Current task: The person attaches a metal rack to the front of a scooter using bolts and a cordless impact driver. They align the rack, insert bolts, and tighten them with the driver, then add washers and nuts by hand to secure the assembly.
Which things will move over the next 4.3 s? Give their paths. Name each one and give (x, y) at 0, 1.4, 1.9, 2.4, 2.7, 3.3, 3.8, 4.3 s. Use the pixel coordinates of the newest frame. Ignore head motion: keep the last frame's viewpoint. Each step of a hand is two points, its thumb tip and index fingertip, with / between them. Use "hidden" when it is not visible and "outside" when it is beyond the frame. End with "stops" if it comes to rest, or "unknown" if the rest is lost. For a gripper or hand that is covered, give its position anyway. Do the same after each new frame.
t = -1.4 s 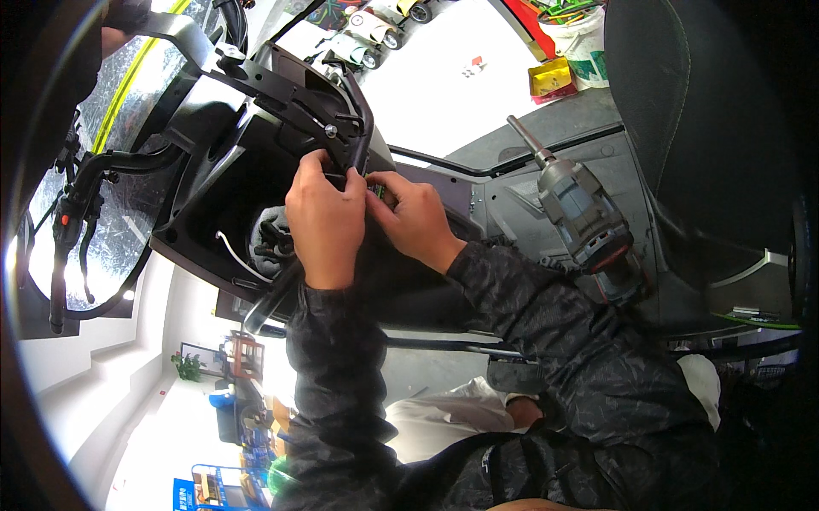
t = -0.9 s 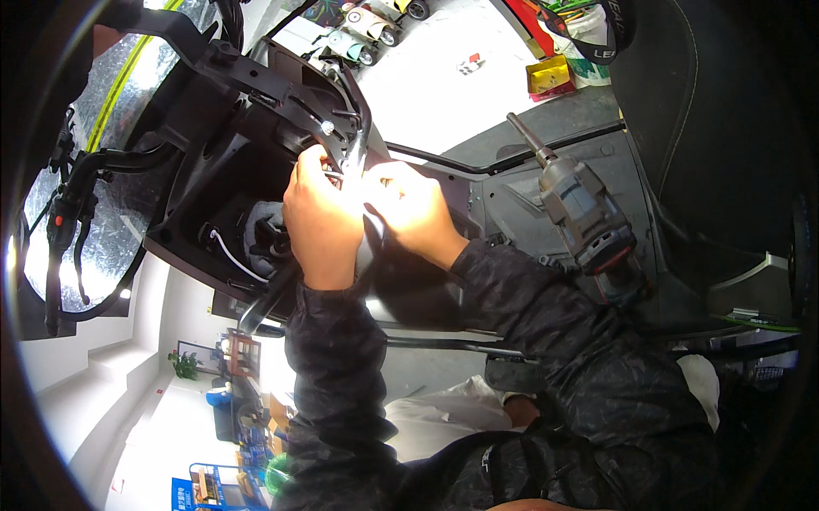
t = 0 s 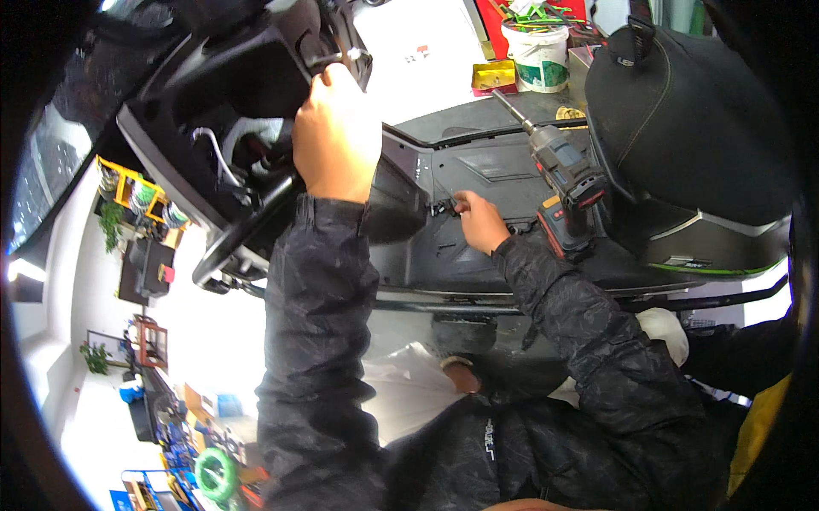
long metal bolt: hidden (366, 88) (352, 107) (361, 95) (351, 96) (357, 91) (351, 93) hidden
right hand: (463, 212)/(457, 196) (381, 84)/(370, 84) (407, 123)/(403, 119) (385, 92)/(370, 83) (374, 107)/(365, 93) (374, 102)/(365, 92) (362, 101)/(353, 95) (367, 107)/(363, 98)

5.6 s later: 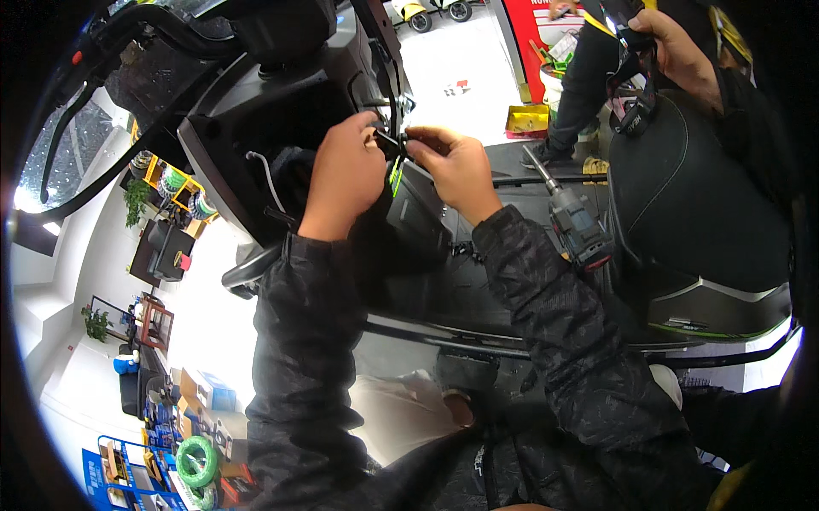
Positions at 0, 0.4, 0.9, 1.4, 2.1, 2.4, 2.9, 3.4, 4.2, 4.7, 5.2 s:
left hand: (372, 146)/(370, 118) (373, 139)/(372, 117) (372, 141)/(377, 121) (368, 141)/(374, 124) (368, 140)/(375, 125) (367, 139)/(374, 126) (370, 140)/(379, 126) (371, 141)/(379, 126) (372, 143)/(380, 126) (376, 139)/(383, 121) (378, 139)/(387, 122)

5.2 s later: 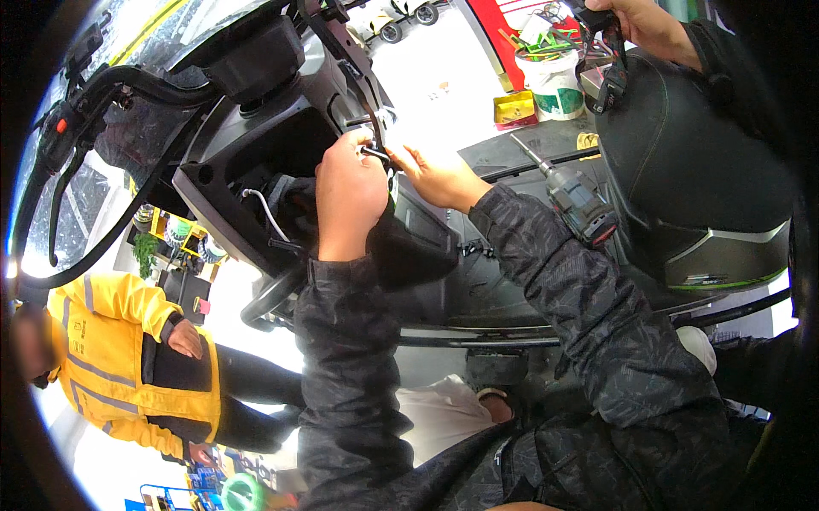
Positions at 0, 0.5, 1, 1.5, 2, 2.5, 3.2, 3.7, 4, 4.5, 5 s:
long metal bolt: (375, 153) (375, 153) (375, 150) (370, 133) (365, 116) hidden hidden hidden hidden hidden hidden
small metal bolt: hidden hidden hidden hidden hidden hidden (413, 172) (413, 168) (413, 165) (413, 160) (416, 150)
left hand: (366, 156)/(371, 138) (363, 158)/(370, 137) (369, 151)/(375, 137) (371, 144)/(375, 143) (453, 249)/(454, 240) (392, 177)/(405, 163) (381, 179)/(394, 159) (385, 176)/(397, 155) (388, 172)/(399, 150) (377, 177)/(395, 158) (369, 182)/(392, 160)
right hand: (391, 161)/(391, 148) (394, 162)/(393, 152) (400, 165)/(386, 147) (410, 160)/(398, 140) (490, 257)/(493, 246) (487, 225)/(481, 216) (416, 164)/(418, 157) (429, 150)/(423, 143) (417, 168)/(412, 159) (420, 165)/(421, 161) (423, 155)/(421, 151)

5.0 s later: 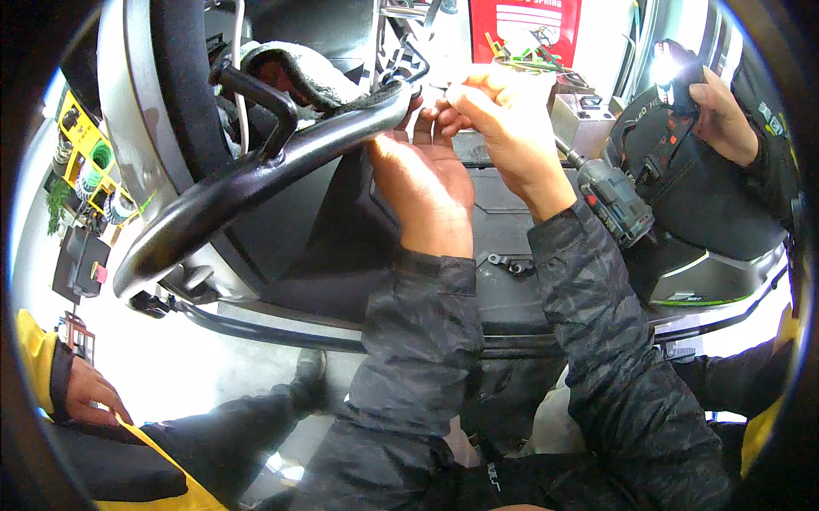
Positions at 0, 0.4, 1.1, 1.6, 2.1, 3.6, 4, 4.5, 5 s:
small metal bolt: (439, 87) (419, 95) (424, 101) (402, 109) (391, 112) (423, 78) (417, 88) (408, 100) (400, 112)
left hand: (363, 107)/(396, 93) (364, 107)/(390, 89) (362, 112)/(388, 100) (355, 110)/(389, 96) (353, 107)/(388, 92) (369, 102)/(394, 100) (379, 102)/(401, 99) (378, 109)/(404, 107) (365, 112)/(391, 100)
right hand: (451, 93)/(442, 92) (422, 103)/(426, 91) (431, 113)/(427, 95) (405, 123)/(405, 112) (398, 124)/(398, 111) (445, 88)/(432, 80) (429, 93)/(426, 81) (424, 115)/(415, 113) (399, 123)/(400, 113)

